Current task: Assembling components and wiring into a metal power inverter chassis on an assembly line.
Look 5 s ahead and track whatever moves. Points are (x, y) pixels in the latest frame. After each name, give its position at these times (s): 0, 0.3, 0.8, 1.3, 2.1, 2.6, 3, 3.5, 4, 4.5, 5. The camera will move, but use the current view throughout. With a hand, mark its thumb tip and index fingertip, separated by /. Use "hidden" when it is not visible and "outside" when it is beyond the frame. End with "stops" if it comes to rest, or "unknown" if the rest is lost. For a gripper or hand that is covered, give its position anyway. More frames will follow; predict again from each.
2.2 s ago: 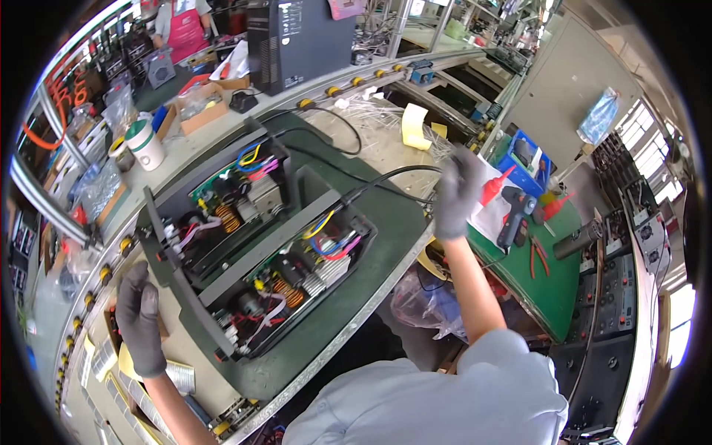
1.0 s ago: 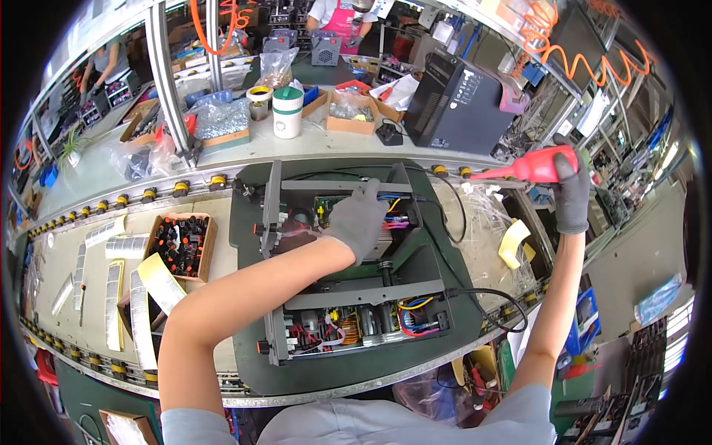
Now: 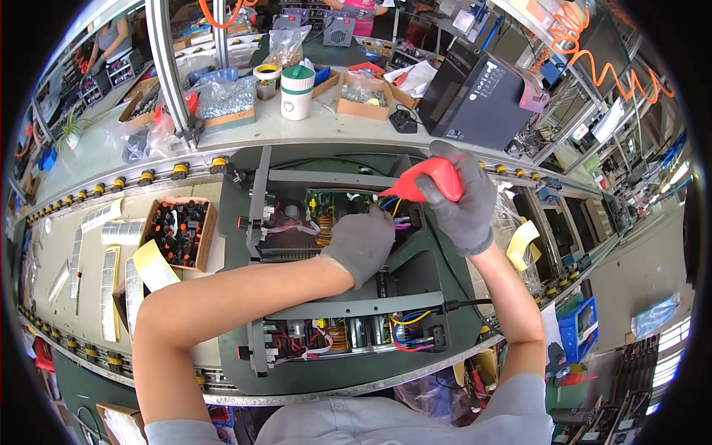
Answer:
red glue squeeze bottle: (427, 181) (421, 180) (404, 184) (266, 193) (267, 189) (294, 163) (283, 200) (279, 202) (270, 186) (274, 177) (275, 169)
inverter chassis with orange-knob control panel: (323, 217) (323, 216) (309, 205) (305, 217) (308, 222) (316, 194) (307, 189) (312, 184) (314, 184) (309, 179) (313, 189)
left hand: (379, 234)/(377, 217) (377, 231)/(376, 217) (366, 230)/(358, 220) (253, 244)/(239, 208) (259, 240)/(253, 213) (260, 188)/(255, 178) (265, 192)/(257, 181) (270, 196)/(260, 184) (263, 186)/(260, 181) stops
right hand: (417, 184)/(437, 152) (414, 180)/(431, 150) (399, 182)/(417, 153) (289, 191)/(288, 154) (280, 192)/(274, 163) (337, 149)/(346, 110) (305, 204)/(296, 177) (297, 205)/(289, 181) (288, 195)/(291, 159) (303, 179)/(305, 145) (305, 173)/(310, 137)

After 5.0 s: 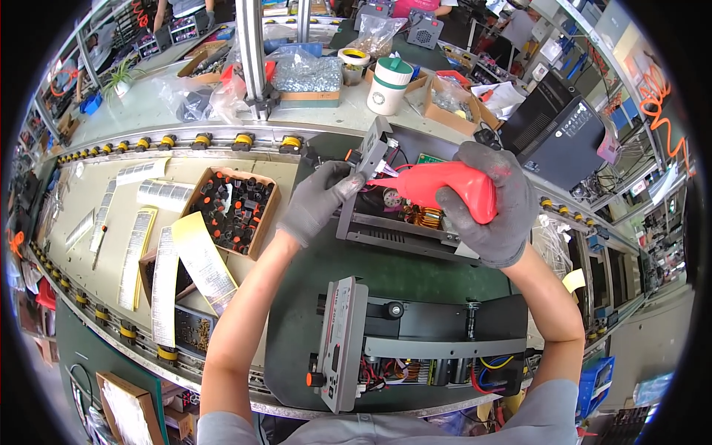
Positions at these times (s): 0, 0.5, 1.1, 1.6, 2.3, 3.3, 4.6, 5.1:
red glue squeeze bottle: (443, 187) (461, 182) (458, 178) (483, 160) (435, 154) (474, 216) (584, 392) (546, 388)
inverter chassis with orange-knob control panel: (412, 200) (417, 203) (419, 204) (420, 208) (420, 211) (417, 235) (439, 246) (439, 246)
left hand: (360, 179)/(350, 172) (359, 184)/(350, 177) (359, 189)/(348, 180) (357, 189)/(349, 178) (355, 189)/(346, 179) (343, 250)/(339, 220) (475, 391)/(491, 368) (470, 373)/(477, 363)
right hand: (441, 191)/(465, 153) (459, 183)/(485, 148) (452, 180)/(478, 141) (487, 151)/(507, 118) (431, 147)/(450, 122) (470, 210)/(498, 172) (595, 410)/(630, 373) (549, 389)/(590, 370)

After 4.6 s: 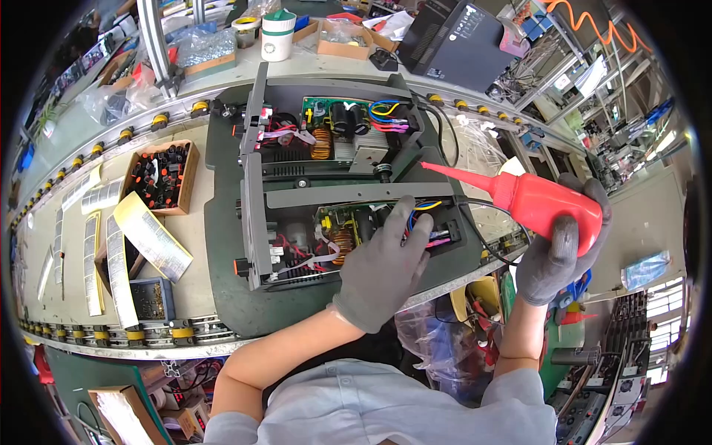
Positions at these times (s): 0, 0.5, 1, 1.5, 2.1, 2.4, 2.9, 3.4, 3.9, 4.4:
red glue squeeze bottle: (538, 206) (487, 211) (479, 203) (359, 230) (312, 219) (320, 218) (433, 273) (388, 253) (377, 264) (341, 280)
inverter chassis with orange-knob control panel: (339, 222) (344, 227) (340, 230) (296, 248) (274, 254) (283, 251) (301, 233) (319, 227) (335, 219) (354, 214)
left hand: (422, 259)/(425, 224) (410, 244)/(413, 230) (412, 250)/(415, 231) (338, 312)/(337, 296) (270, 302)/(235, 256) (267, 288)/(245, 245) (276, 269)/(250, 229) (283, 266)/(254, 227) (265, 263)/(245, 228) (255, 258)/(238, 228)
right hand: (562, 215)/(587, 177) (491, 210)/(528, 177) (481, 198)/(510, 164) (346, 233)/(352, 178) (307, 230)/(292, 193) (314, 229)/(300, 192) (433, 289)/(473, 261) (385, 252)/(401, 234) (369, 271)/(384, 240) (332, 290)/(358, 266)

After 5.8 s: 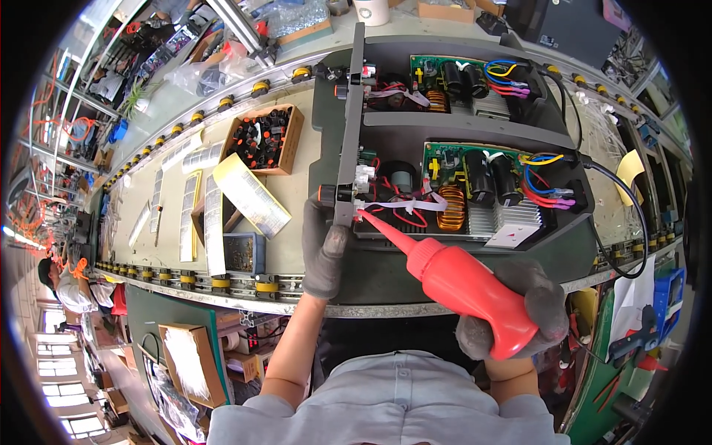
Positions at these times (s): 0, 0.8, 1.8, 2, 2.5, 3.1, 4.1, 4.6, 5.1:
red glue squeeze bottle: (467, 288) (517, 307) (452, 240) (453, 217) (512, 254) (499, 255) (648, 301) (650, 290) (650, 290)
inverter chassis with orange-knob control panel: (454, 187) (456, 202) (452, 201) (454, 198) (456, 200) (459, 196) (403, 208) (406, 209) (421, 210)
black power cord: (640, 217) (640, 217) (640, 217) (640, 217) (640, 217) (640, 217) (640, 217) (617, 232) (595, 232)
black power cord: (575, 111) (575, 111) (575, 111) (575, 111) (575, 111) (575, 111) (575, 111) (575, 111) (406, 60)
left hand: (342, 230)/(335, 193) (348, 252)/(333, 201) (339, 247)/(328, 215) (343, 246)/(329, 212) (349, 256)/(333, 205) (351, 258)/(334, 201) (266, 226)/(273, 208) (264, 157)/(267, 152) (333, 86)/(334, 62)
right hand: (436, 325)/(492, 310) (469, 324)/(522, 297) (435, 238)/(472, 214) (437, 219)/(483, 179) (519, 280)/(582, 230) (496, 276)/(556, 237) (642, 289)/(651, 286) (621, 280)/(625, 273) (610, 246)/(619, 230)

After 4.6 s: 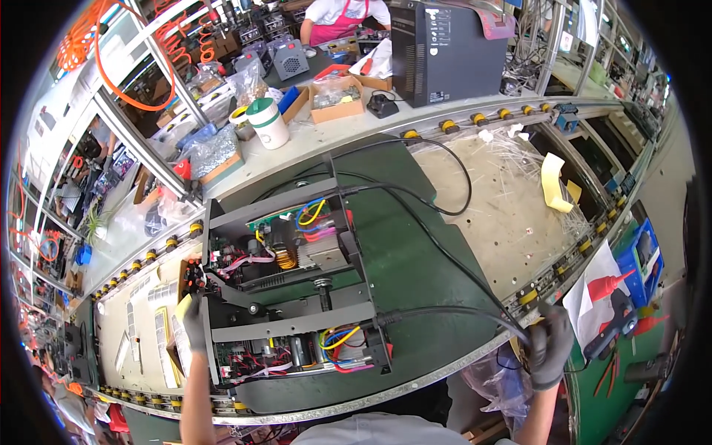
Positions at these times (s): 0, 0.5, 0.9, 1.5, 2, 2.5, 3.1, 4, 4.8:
dark green conveyor pallet: (350, 284) (350, 284) (350, 284) (350, 284) (332, 288) (380, 231) hidden hidden hidden
dark green conveyor pallet: hidden (126, 333) (126, 333) (126, 333) (126, 333) (126, 333) (126, 336) (163, 335) (245, 308)
black power cord: (478, 315) (490, 300) (524, 243) (444, 259) (444, 259) hidden hidden hidden hidden
black power cord: (458, 172) (296, 184) (194, 220) (215, 278) (292, 289) hidden hidden hidden hidden
left hand: (204, 302)/(206, 296) (246, 223)/(243, 198) (152, 223)/(151, 223) (238, 214)/(285, 213) (218, 316)/(214, 291) (265, 316)/(283, 302) (151, 363)/(142, 361) (205, 356)/(196, 359) (341, 372)/(322, 356)
right hand: (545, 319)/(554, 305) (523, 292)/(529, 272) (534, 184)/(536, 172) (463, 214)/(450, 205) (279, 436)/(266, 428) (314, 358)/(314, 351) (511, 248)/(524, 242) (266, 325)/(264, 322) (322, 301)/(321, 301)

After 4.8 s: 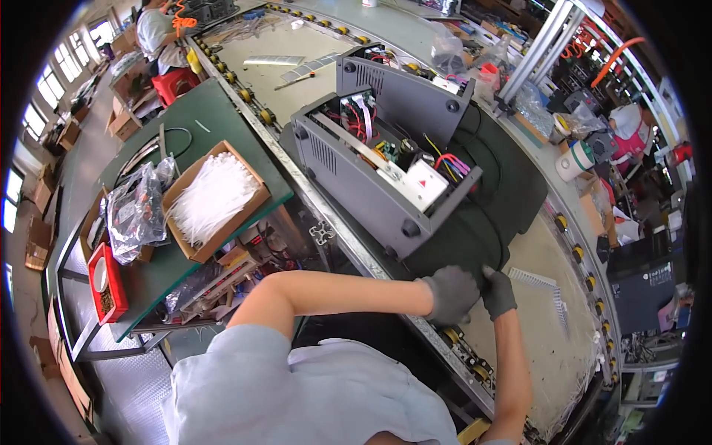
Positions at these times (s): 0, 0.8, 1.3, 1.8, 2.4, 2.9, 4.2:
dark green conveyor pallet: (445, 195) (503, 275) stops
open gray metal inverter chassis: (403, 95) (516, 209) (508, 169) (511, 133) (542, 219) (541, 232) (541, 230)
open gray metal inverter chassis: (384, 178) (508, 321) stops
black power cord: (489, 167) (489, 167) (489, 167) (552, 239) (585, 338) stops
left hand: (466, 321)/(466, 296) (536, 243)/(545, 212) (548, 181)/(545, 151) (551, 152)/(563, 130) (549, 241)/(568, 226) (547, 260)/(571, 243) (500, 305)/(500, 303)
right hand: (486, 269)/(480, 265) (528, 347)/(550, 335) (531, 344)/(533, 326) (510, 234)/(500, 216) (589, 351)/(591, 337) (573, 345)/(584, 330) (514, 346)/(511, 340)

